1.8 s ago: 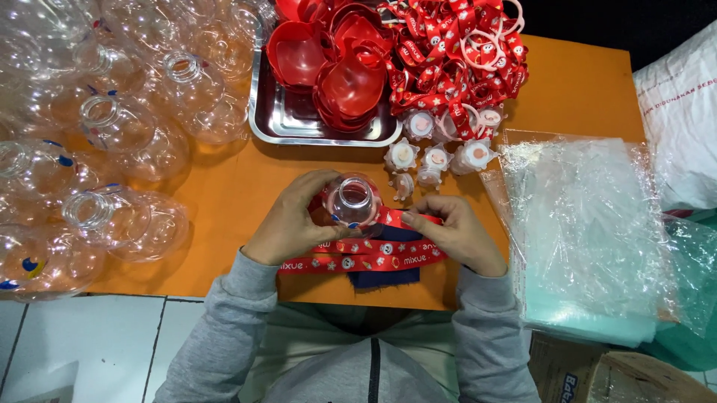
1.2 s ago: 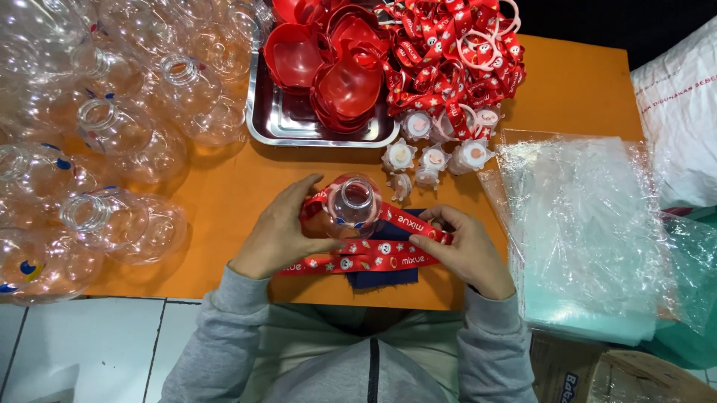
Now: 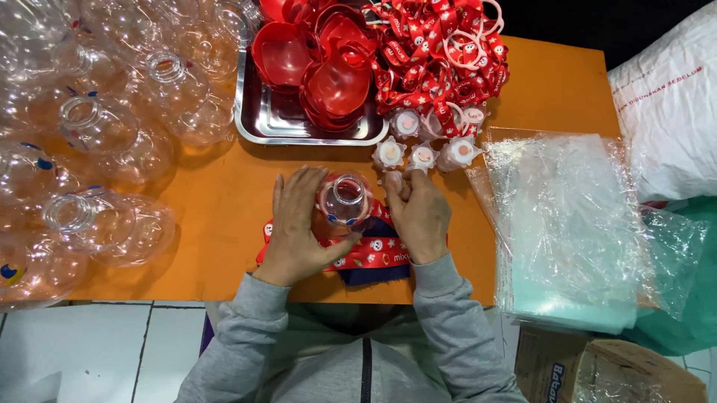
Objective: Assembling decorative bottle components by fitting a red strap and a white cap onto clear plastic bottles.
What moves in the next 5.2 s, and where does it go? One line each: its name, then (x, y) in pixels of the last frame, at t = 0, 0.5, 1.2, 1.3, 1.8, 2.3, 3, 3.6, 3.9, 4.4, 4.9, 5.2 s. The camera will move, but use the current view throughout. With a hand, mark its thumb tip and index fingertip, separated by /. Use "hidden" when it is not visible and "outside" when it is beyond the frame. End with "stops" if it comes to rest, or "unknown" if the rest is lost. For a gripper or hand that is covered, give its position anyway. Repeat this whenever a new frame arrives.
white crown-shaped cap: (393, 181) (393, 183) (378, 188) (367, 186) (347, 186) (342, 190) (344, 187) (349, 183) stops
right hand: (390, 179)/(403, 180) (396, 183)/(402, 178) (389, 175)/(383, 174) (375, 171)/(369, 170) (350, 171)/(351, 175) (355, 214)/(318, 178) (340, 221)/(319, 160) (334, 227)/(328, 150) (340, 202)/(338, 176) (342, 203)/(335, 175) (339, 201)/(345, 171) (347, 207)/(335, 150)

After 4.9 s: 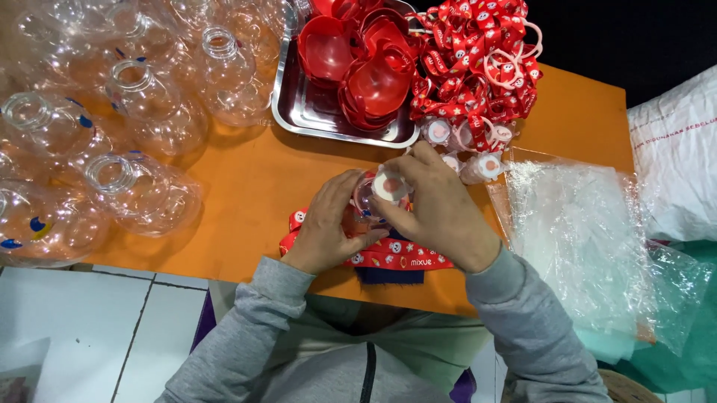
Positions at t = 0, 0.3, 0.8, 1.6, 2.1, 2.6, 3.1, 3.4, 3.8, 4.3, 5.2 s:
clear plastic bottle: (374, 201) (375, 201) (378, 203) (377, 202) (378, 204) (395, 214) stops
red printed strap: (388, 254) (388, 254) (388, 254) (388, 254) (388, 254) (374, 255) (384, 268) (401, 254) (398, 136) (354, 168) (373, 243)
white crown-shaped cap: (390, 185) (390, 186) (394, 187) (391, 187) (403, 190) stops
left hand: (387, 235)/(369, 175) (388, 235)/(371, 176) (388, 236)/(369, 176) (387, 236)/(369, 176) (388, 237)/(361, 166) (359, 279)/(364, 249) (355, 275)/(362, 260) (389, 266)/(396, 234) (348, 144)/(365, 133) (300, 172)/(314, 163) (358, 238)/(349, 242)
right hand: (375, 200)/(384, 172) (384, 206)/(381, 150) (375, 221)/(384, 146) (370, 215)/(401, 122) (377, 217)/(418, 154) (389, 269)/(389, 245) (419, 279)/(402, 248) (412, 253)/(403, 215) (445, 150)/(440, 127) (462, 193)/(461, 182) (386, 253)/(400, 235)

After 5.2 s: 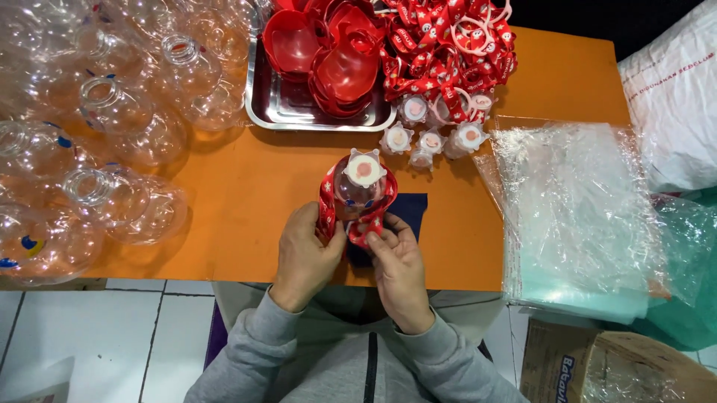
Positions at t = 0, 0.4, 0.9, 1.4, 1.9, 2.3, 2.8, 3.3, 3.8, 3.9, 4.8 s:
clear plastic bottle: (358, 195) (358, 195) (358, 195) (358, 195) (358, 195) (358, 195) (358, 195) (354, 180) (360, 182) stops
red printed strap: (356, 226) (352, 224) (350, 214) (354, 212) (357, 207) (354, 203) (355, 203) (357, 209) (350, 205) stops
left hand: (341, 223)/(332, 228) (354, 240)/(350, 230) (333, 244)/(352, 216) (356, 233)/(364, 218) (352, 223)/(358, 220) (358, 225)/(354, 223) (360, 226)/(361, 225) (349, 218)/(332, 225) (340, 214)/(329, 207) (338, 211)/(329, 196) (355, 231)/(324, 165)
right hand: (371, 234)/(384, 216) (368, 228)/(386, 221) (358, 237)/(360, 227) (373, 229)/(367, 227) (386, 215)/(382, 214) (369, 214)/(373, 214) (359, 217)/(365, 217) (368, 212)/(395, 170) (358, 219)/(381, 166) (357, 220)/(379, 165) (351, 228)/(385, 159)

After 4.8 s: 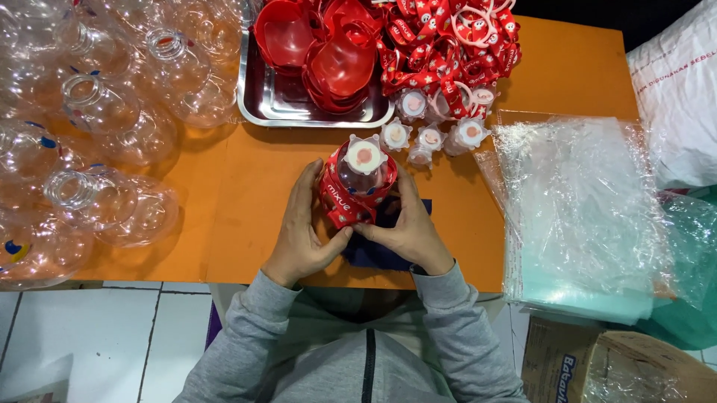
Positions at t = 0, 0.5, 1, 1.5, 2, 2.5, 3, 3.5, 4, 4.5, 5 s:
clear plastic bag: hidden hidden hidden (598, 218) (601, 210) (594, 212) (586, 213) (592, 238) (504, 272) (461, 291) (464, 274)
left hand: (352, 232)/(320, 164) (348, 250)/(308, 185) (471, 280)/(475, 270) (487, 279)/(491, 273) (483, 278)/(488, 270) (472, 274)/(476, 266) (464, 278)/(468, 271) (474, 267)/(465, 229) (451, 251)/(474, 261) (403, 248)/(415, 255) (398, 268)/(404, 268)
right hand: (349, 228)/(383, 157) (374, 236)/(420, 171) (577, 245)/(607, 236) (611, 253)/(706, 278) (683, 258)/outside (704, 245)/outside (599, 238)/(633, 231) (614, 271)/(641, 249) (545, 299)/(551, 232) (534, 257)/(495, 268) (515, 247)/(497, 242)

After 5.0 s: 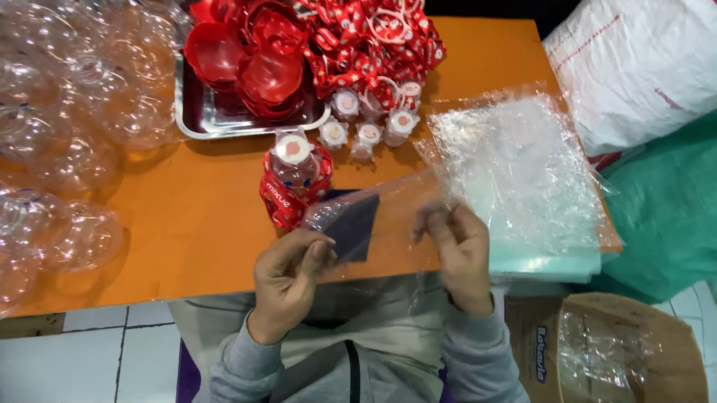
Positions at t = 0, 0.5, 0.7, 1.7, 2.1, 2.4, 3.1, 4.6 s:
clear plastic bottle: (296, 178) (296, 178) (296, 178) (297, 180) (313, 171) (294, 198) (299, 198) (354, 210)
red printed strap: (288, 199) (288, 199) (288, 199) (281, 198) (294, 176) (284, 197) (303, 195) (362, 207)
white crown-shaped cap: (292, 148) (292, 148) (292, 148) (298, 150) (342, 138) (343, 167) (348, 155) (406, 171)
clear plastic bag: (381, 241) (264, 234) (209, 230) (215, 229) (188, 223) (188, 223) (188, 223) (226, 217)
left hand: (321, 246)/(332, 248) (216, 250)/(235, 242) (119, 261)/(143, 266) (172, 224)/(182, 219) (200, 234)/(145, 210) (296, 240)/(241, 182) (296, 235)/(258, 181) (279, 304)/(262, 250)
right hand: (433, 213)/(420, 212) (348, 241)/(344, 240) (332, 218)/(336, 196) (276, 198)/(310, 143) (294, 184)/(329, 138) (279, 217)/(305, 167) (293, 234)/(320, 160) (360, 221)/(352, 191)

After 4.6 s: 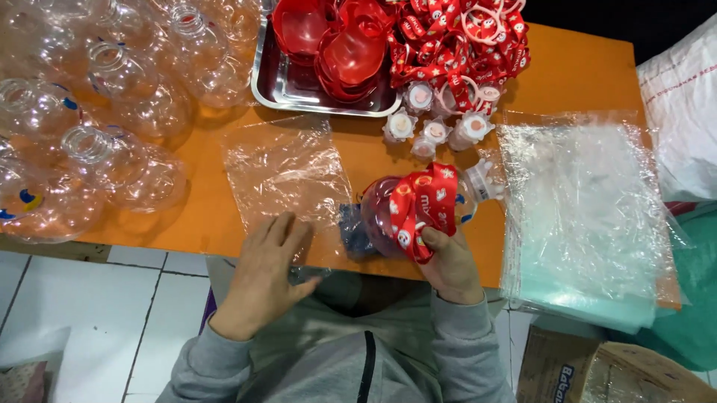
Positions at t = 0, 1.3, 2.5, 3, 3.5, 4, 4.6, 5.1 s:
clear plastic bottle: (417, 209) (390, 235) (418, 206) (432, 201) (427, 196) (423, 194) (409, 190) (408, 188)
red printed strap: (426, 208) (383, 238) (419, 201) (438, 201) (437, 197) (436, 203) (444, 197) (441, 197)
white crown-shaped cap: (484, 181) (451, 220) (479, 228) (497, 223) (495, 219) (489, 213) (464, 186) (465, 189)
clear plastic bag: (289, 190) (289, 183) (351, 144) (354, 131) (348, 127) (341, 127) (337, 150) (339, 129)
left hand: (317, 284)/(312, 228) (334, 251)/(341, 225) (390, 236)/(390, 220) (360, 235)/(347, 223) (413, 232)/(376, 160) (424, 249)/(389, 167) (434, 229)/(401, 173) (420, 233)/(346, 150)
right hand: (423, 223)/(418, 190) (385, 265)/(395, 193) (392, 206)/(437, 187) (400, 216)/(444, 204) (425, 206)/(430, 183) (431, 244)/(428, 223) (438, 232)/(424, 207) (439, 201)/(415, 178)

